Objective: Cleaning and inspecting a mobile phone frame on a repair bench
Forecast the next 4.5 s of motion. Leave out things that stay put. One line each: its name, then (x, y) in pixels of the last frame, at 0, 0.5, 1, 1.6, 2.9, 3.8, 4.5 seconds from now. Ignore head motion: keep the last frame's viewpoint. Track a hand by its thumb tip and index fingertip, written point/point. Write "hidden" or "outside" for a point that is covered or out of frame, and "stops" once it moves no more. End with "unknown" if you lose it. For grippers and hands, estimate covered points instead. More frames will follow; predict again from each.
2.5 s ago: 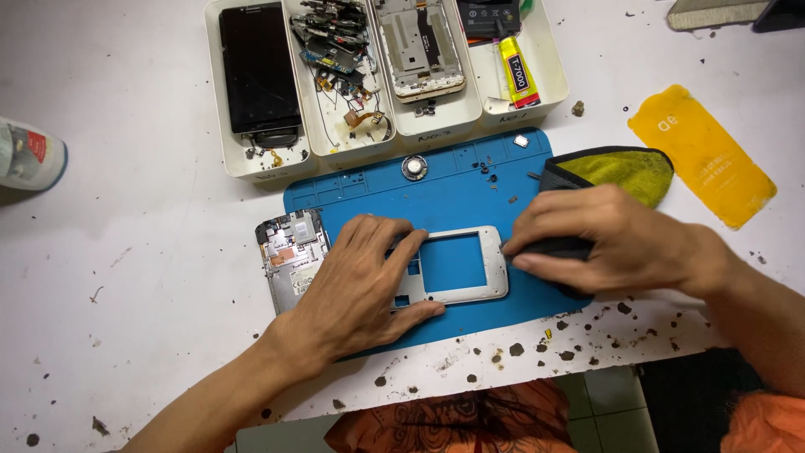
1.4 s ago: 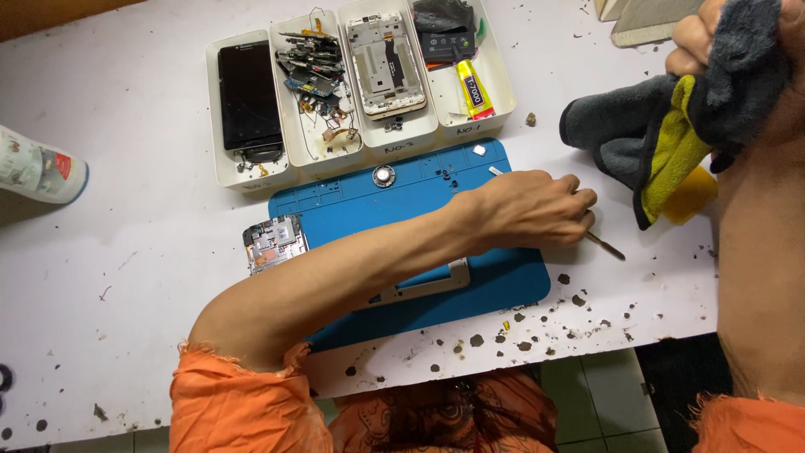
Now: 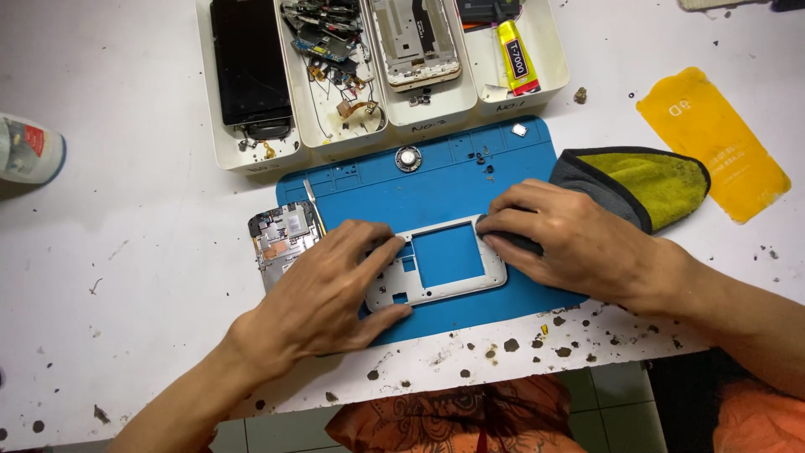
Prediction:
white phone frame: (430, 264) (432, 264) (433, 263) (434, 265) (449, 280) (445, 277) (444, 275)
grey and yellow cloth: (616, 195) (609, 192) (611, 194) (612, 202) (595, 220) (551, 222) (537, 214)
left hand: (413, 311)/(404, 237) (412, 311)/(403, 240) (414, 313)/(407, 235) (412, 321)/(413, 226) (416, 283)/(435, 270) (421, 284)/(430, 274) (424, 286)/(428, 274)
right hand: (485, 245)/(478, 228) (488, 254)/(476, 238) (485, 248)/(475, 236) (484, 230)/(469, 217) (515, 298)/(500, 279) (459, 294)/(453, 275) (500, 291)/(486, 260)

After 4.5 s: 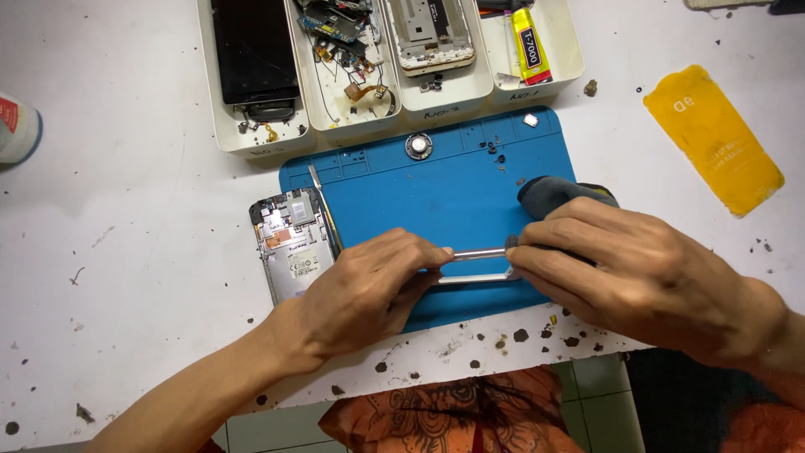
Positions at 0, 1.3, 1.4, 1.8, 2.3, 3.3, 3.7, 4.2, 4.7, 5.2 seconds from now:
right hand: (519, 282)/(507, 249) (469, 279)/(462, 260) (495, 280)/(488, 258) (462, 276)/(470, 267) (479, 280)/(478, 262) (502, 275)/(497, 258) (460, 275)/(464, 263) (505, 270)/(498, 254) (536, 270)/(533, 243) (481, 275)/(476, 261)

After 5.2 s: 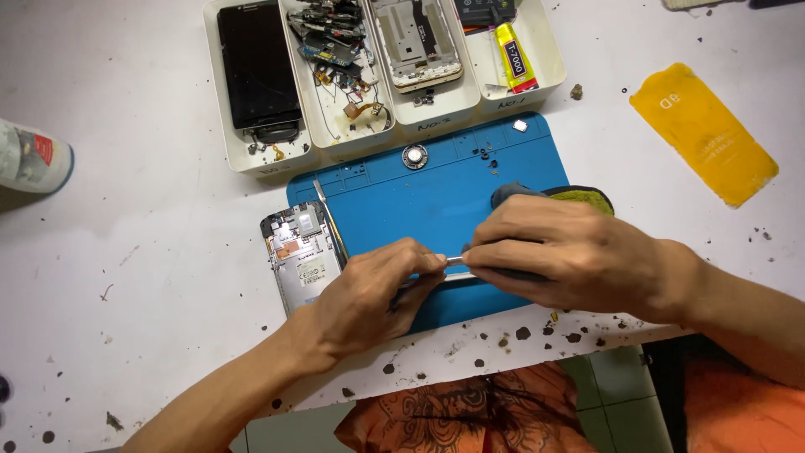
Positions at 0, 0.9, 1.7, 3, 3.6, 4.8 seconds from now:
white phone frame: (453, 268) (472, 255) (479, 253) (484, 259) (472, 260) (464, 260)
grey and yellow cloth: (553, 205) (590, 234) (565, 238) (553, 242) (544, 214) (543, 203)
left hand: (439, 278)/(435, 271) (472, 275)/(449, 239) (482, 242)/(495, 223) (487, 251)/(505, 223) (471, 251)/(474, 247) (462, 262)/(464, 248)
right hand: (473, 274)/(467, 261) (550, 253)/(547, 218) (499, 238)/(500, 210) (504, 251)/(499, 224) (509, 261)/(498, 241) (508, 264)/(492, 243)

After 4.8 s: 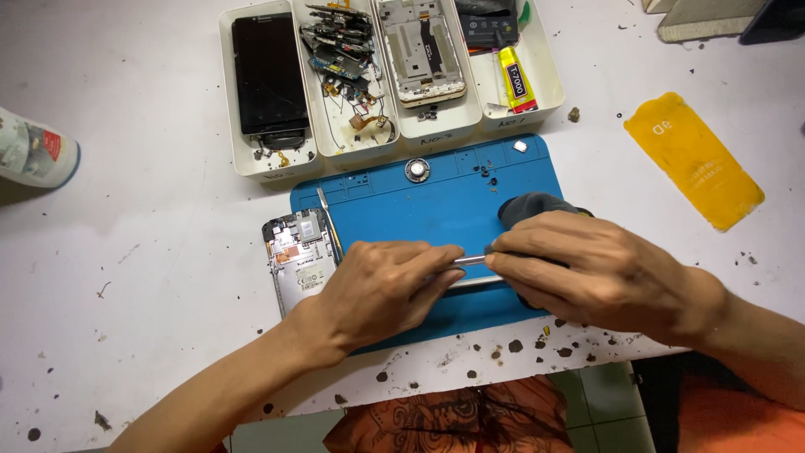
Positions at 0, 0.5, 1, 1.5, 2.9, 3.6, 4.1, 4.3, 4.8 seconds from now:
white phone frame: (460, 272) (455, 274) (454, 279) (458, 282) (461, 268) (441, 263) stops
grey and yellow cloth: (538, 220) (534, 217) (546, 221) (537, 224) (557, 253) (543, 261) (547, 267) (554, 240) (554, 269)
left hand: (458, 274)/(461, 261) (449, 280)/(442, 278) (453, 283)/(439, 284) (454, 289)/(446, 285) (455, 270)/(444, 268) (471, 300)/(453, 227) (472, 300)/(456, 225) (472, 302)/(451, 228) (473, 304)/(450, 229)
right hand: (503, 277)/(489, 256) (495, 279)/(479, 263) (473, 287)/(460, 271) (491, 296)/(480, 278) (530, 264)/(532, 243) (495, 251)/(485, 236) (489, 237)/(482, 226) (499, 279)/(483, 265) (483, 238)/(471, 227)

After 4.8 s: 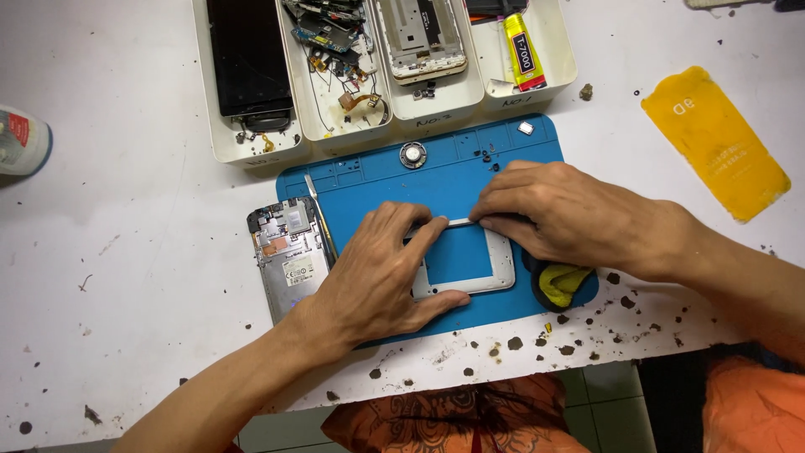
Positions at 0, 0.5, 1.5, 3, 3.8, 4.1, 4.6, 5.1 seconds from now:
white phone frame: (440, 259) (438, 260) (440, 259) (439, 257) (468, 222) stops
grey and yellow cloth: (557, 264) (559, 269) (572, 272) (574, 256) (594, 273) (598, 268) (591, 291) (586, 285)
left hand: (470, 301)/(447, 221) (470, 298)/(447, 220) (472, 298)/(449, 230) (474, 287)/(451, 283) (462, 233)/(473, 223) (458, 221)/(470, 214) (460, 222)/(466, 222) (458, 218)/(461, 226)
right hand: (482, 230)/(470, 217) (485, 230)/(470, 215) (501, 249)/(491, 234) (512, 259)/(498, 249) (525, 231)/(515, 227) (528, 217)/(524, 213) (508, 229)/(494, 237) (503, 226)/(491, 234)

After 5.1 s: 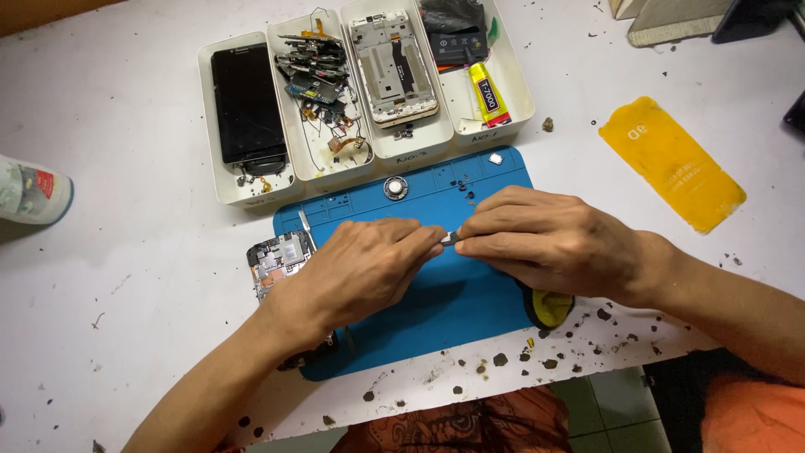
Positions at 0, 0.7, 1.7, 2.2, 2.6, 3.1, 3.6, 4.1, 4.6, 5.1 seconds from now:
white phone frame: (443, 240) (441, 240) (415, 241) stops
grey and yellow cloth: (547, 296) (542, 286) (532, 282) (528, 278) (525, 274) (521, 278) (511, 281) (513, 265) (517, 266) (506, 273)
left hand: (434, 241)/(438, 248) (437, 242)/(431, 253) (395, 244)/(397, 246) (395, 244)/(394, 249) (396, 244)/(392, 251) (399, 244)/(393, 248) (394, 244)/(391, 248) (396, 240)/(390, 250) stops
right hand: (471, 246)/(460, 253) (485, 246)/(477, 248) (464, 247)/(446, 236) (475, 246)/(458, 234) (489, 241)/(473, 226) (474, 242)/(461, 228) (433, 246)/(419, 237) (476, 237)/(463, 222) (485, 234)/(477, 218) (456, 243)/(440, 225)

